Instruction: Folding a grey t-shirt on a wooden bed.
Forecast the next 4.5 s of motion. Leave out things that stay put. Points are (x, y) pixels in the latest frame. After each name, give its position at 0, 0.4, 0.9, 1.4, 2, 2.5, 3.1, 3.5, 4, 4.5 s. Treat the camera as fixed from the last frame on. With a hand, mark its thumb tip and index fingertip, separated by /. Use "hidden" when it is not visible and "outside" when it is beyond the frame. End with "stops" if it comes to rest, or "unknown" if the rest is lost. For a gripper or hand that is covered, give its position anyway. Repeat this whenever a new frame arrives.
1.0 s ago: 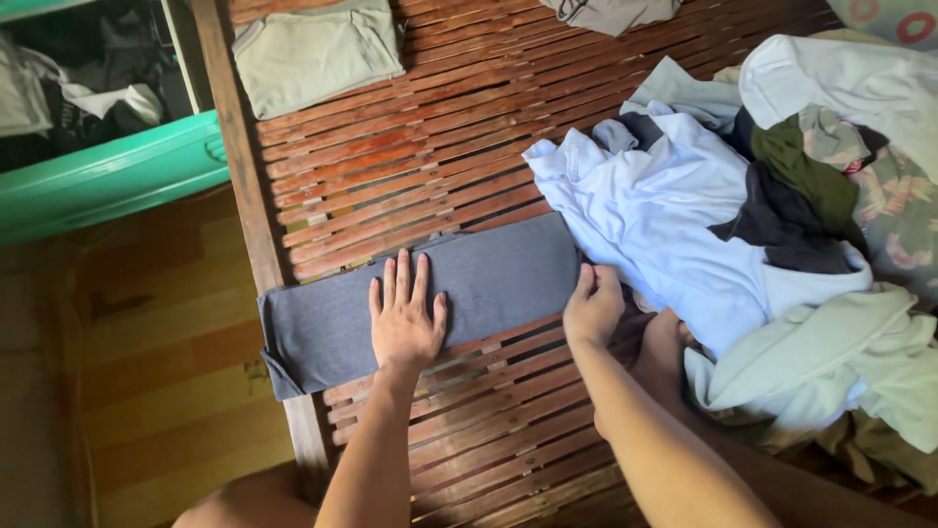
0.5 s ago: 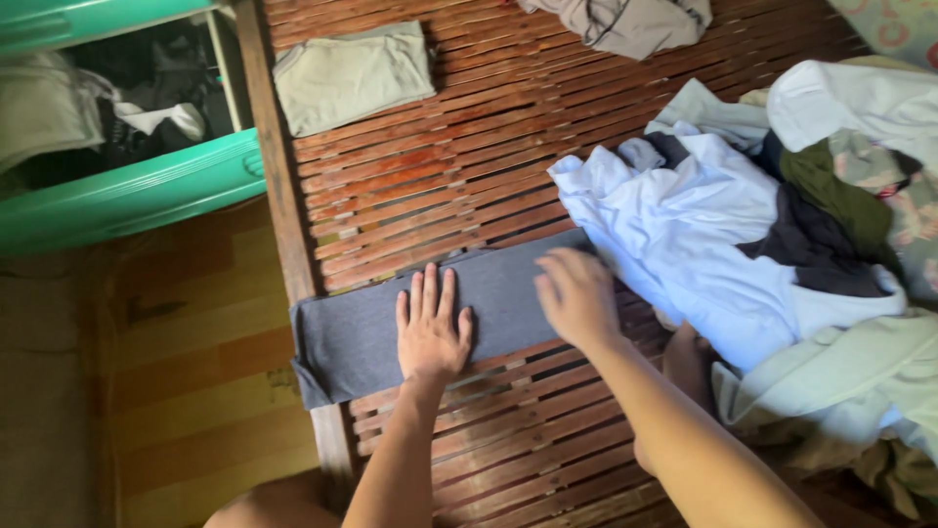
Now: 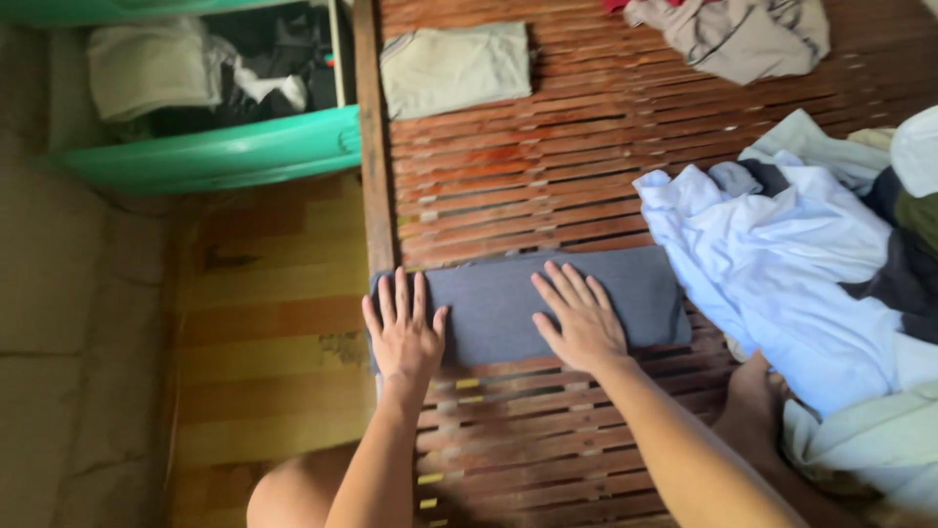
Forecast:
grey t-shirt: (525, 308) (528, 299) (527, 291) (551, 289) (586, 307) (499, 311) (501, 310) (511, 311) (512, 304) (509, 296)
left hand: (444, 309)/(420, 273) (390, 320)/(356, 298) (400, 327)/(377, 315) (469, 295)/(453, 262) (683, 349)/(648, 284) (448, 312)/(430, 290) (442, 302)/(427, 309) (444, 302)/(431, 301) (457, 299)/(431, 287) (516, 304)/(501, 269)
right hand: (536, 321)/(537, 279) (527, 308)/(532, 270) (485, 322)/(481, 281) (493, 280)/(492, 264) (654, 260)/(645, 292) (549, 294)/(556, 279) (561, 274)/(568, 279) (572, 273)/(580, 270) (580, 271)/(587, 270) (525, 297)/(520, 277)

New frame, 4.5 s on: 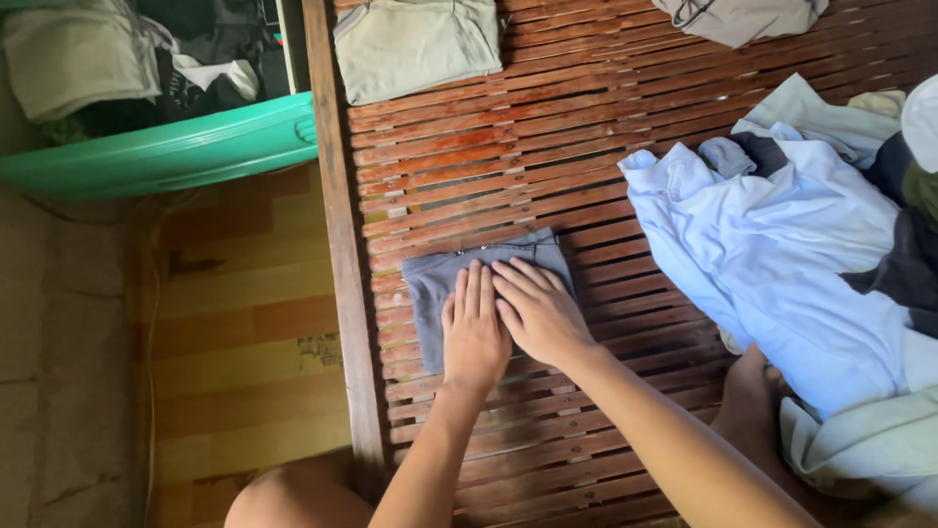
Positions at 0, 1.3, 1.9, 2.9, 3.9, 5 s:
grey t-shirt: (488, 298) (497, 301) (494, 319) (513, 314) (504, 306) (515, 305)
left hand: (496, 307)/(477, 270) (488, 344)/(457, 293) (567, 375)/(548, 312) (454, 350)/(406, 307) (451, 299)/(423, 255) (468, 315)/(456, 302)
right hand: (505, 298)/(499, 276) (567, 305)/(593, 259) (556, 331)/(576, 309) (575, 301)/(599, 284) (545, 321)/(540, 297) (568, 295)/(562, 292)

